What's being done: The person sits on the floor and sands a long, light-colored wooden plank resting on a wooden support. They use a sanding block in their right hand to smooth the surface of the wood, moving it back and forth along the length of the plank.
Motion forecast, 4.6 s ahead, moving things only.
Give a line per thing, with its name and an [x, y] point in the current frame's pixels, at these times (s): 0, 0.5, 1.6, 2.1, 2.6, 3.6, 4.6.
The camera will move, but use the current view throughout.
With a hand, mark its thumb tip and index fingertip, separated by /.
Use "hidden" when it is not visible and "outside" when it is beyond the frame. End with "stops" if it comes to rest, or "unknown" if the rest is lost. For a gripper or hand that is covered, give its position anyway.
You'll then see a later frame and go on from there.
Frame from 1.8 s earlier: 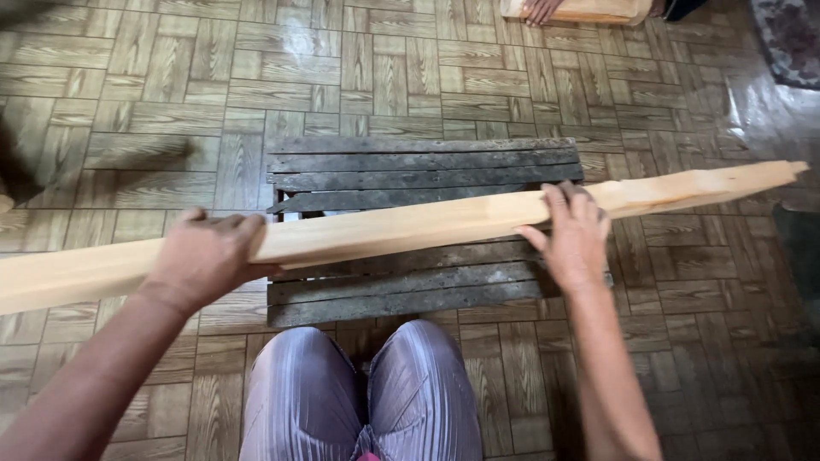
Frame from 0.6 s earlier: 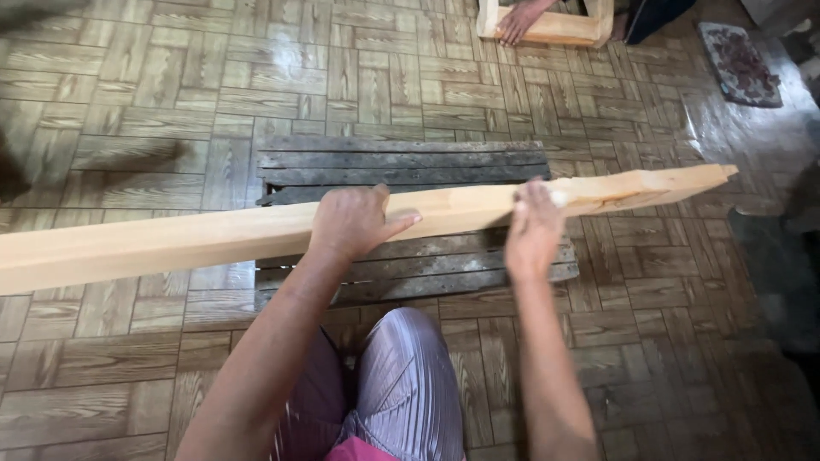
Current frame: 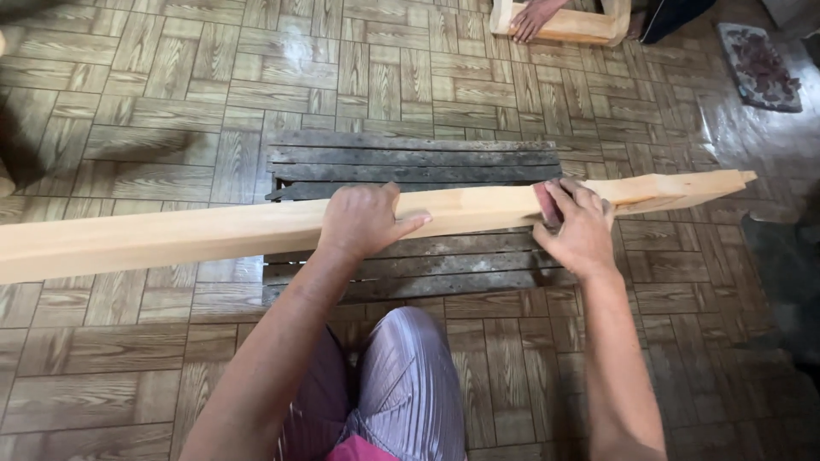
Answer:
reddish sanding block: [556, 202] [545, 206] [508, 202] [572, 195] [582, 196] [590, 188] [603, 194]
right hand: [534, 226]/[547, 186] [534, 213]/[529, 202] [502, 217]/[496, 200] [558, 190]/[554, 180] [563, 203]/[562, 190] [573, 189]/[573, 176] [594, 198]/[590, 184]

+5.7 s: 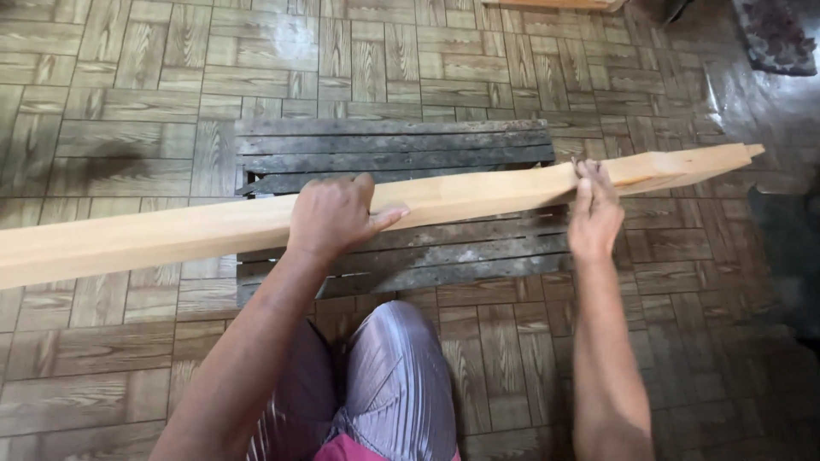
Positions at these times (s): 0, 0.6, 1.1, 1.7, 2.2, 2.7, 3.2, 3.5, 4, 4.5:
long light wooden plank: [368, 209] [361, 208] [359, 209] [365, 209] [366, 210] [362, 212] [364, 214] [364, 211] [354, 213] [356, 221]
reddish sanding block: [586, 173] [583, 176] [583, 166] [485, 188] [507, 177] [562, 171] [462, 192] [542, 177] [450, 185] [437, 185]
left hand: [406, 215]/[357, 202] [405, 215]/[360, 198] [403, 216]/[357, 200] [405, 215]/[356, 199] [408, 214]/[357, 200] [401, 215]/[355, 199] [390, 203]/[359, 202] [382, 190]/[363, 197] [324, 161]/[330, 143] [404, 198]/[392, 143]
right hand: [586, 183]/[577, 167] [576, 186]/[573, 172] [563, 171]/[565, 156] [474, 209]/[470, 185] [494, 181]/[482, 169] [539, 170]/[536, 162] [449, 207]/[440, 183] [533, 193]/[530, 173] [440, 203]/[424, 186] [458, 168]/[450, 159]

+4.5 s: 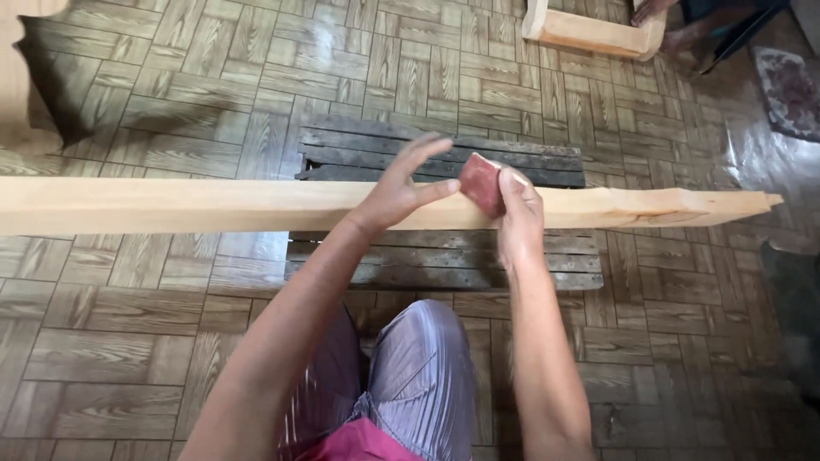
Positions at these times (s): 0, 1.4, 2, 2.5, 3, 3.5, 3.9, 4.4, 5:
reddish sanding block: [484, 184] [447, 176] [406, 182] [439, 178] [389, 192] [351, 195] [478, 195] [308, 193] [396, 201]
left hand: [458, 190]/[452, 141] [458, 179]/[462, 174] [420, 195]/[430, 181] [452, 177]/[459, 170] [403, 180]/[395, 158] [350, 219]/[362, 188] [475, 212]/[486, 187] [312, 215]/[334, 195] [400, 225]/[417, 207]
right hand: [507, 171]/[499, 163] [539, 179]/[533, 184] [536, 179]/[533, 184] [540, 179]/[536, 183] [539, 180]/[535, 184] [538, 180]/[533, 186] [539, 180]/[540, 187] [537, 182]/[534, 189] [542, 183]/[533, 186]

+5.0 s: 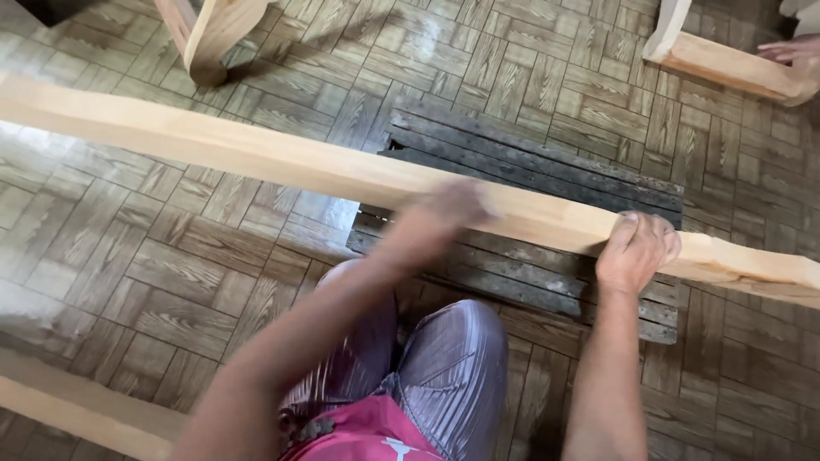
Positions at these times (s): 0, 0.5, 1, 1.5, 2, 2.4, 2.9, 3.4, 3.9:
reddish sanding block: [470, 202] [563, 210] [359, 171] [511, 196] [407, 170] [397, 163] [329, 150] [431, 176] [398, 165]
left hand: [468, 226]/[490, 213] [552, 235]/[583, 215] [364, 182]/[382, 173] [514, 232]/[540, 202] [413, 192]/[428, 174] [400, 184]/[413, 157] [331, 147]/[353, 145] [434, 205]/[458, 182] [393, 187]/[417, 174]

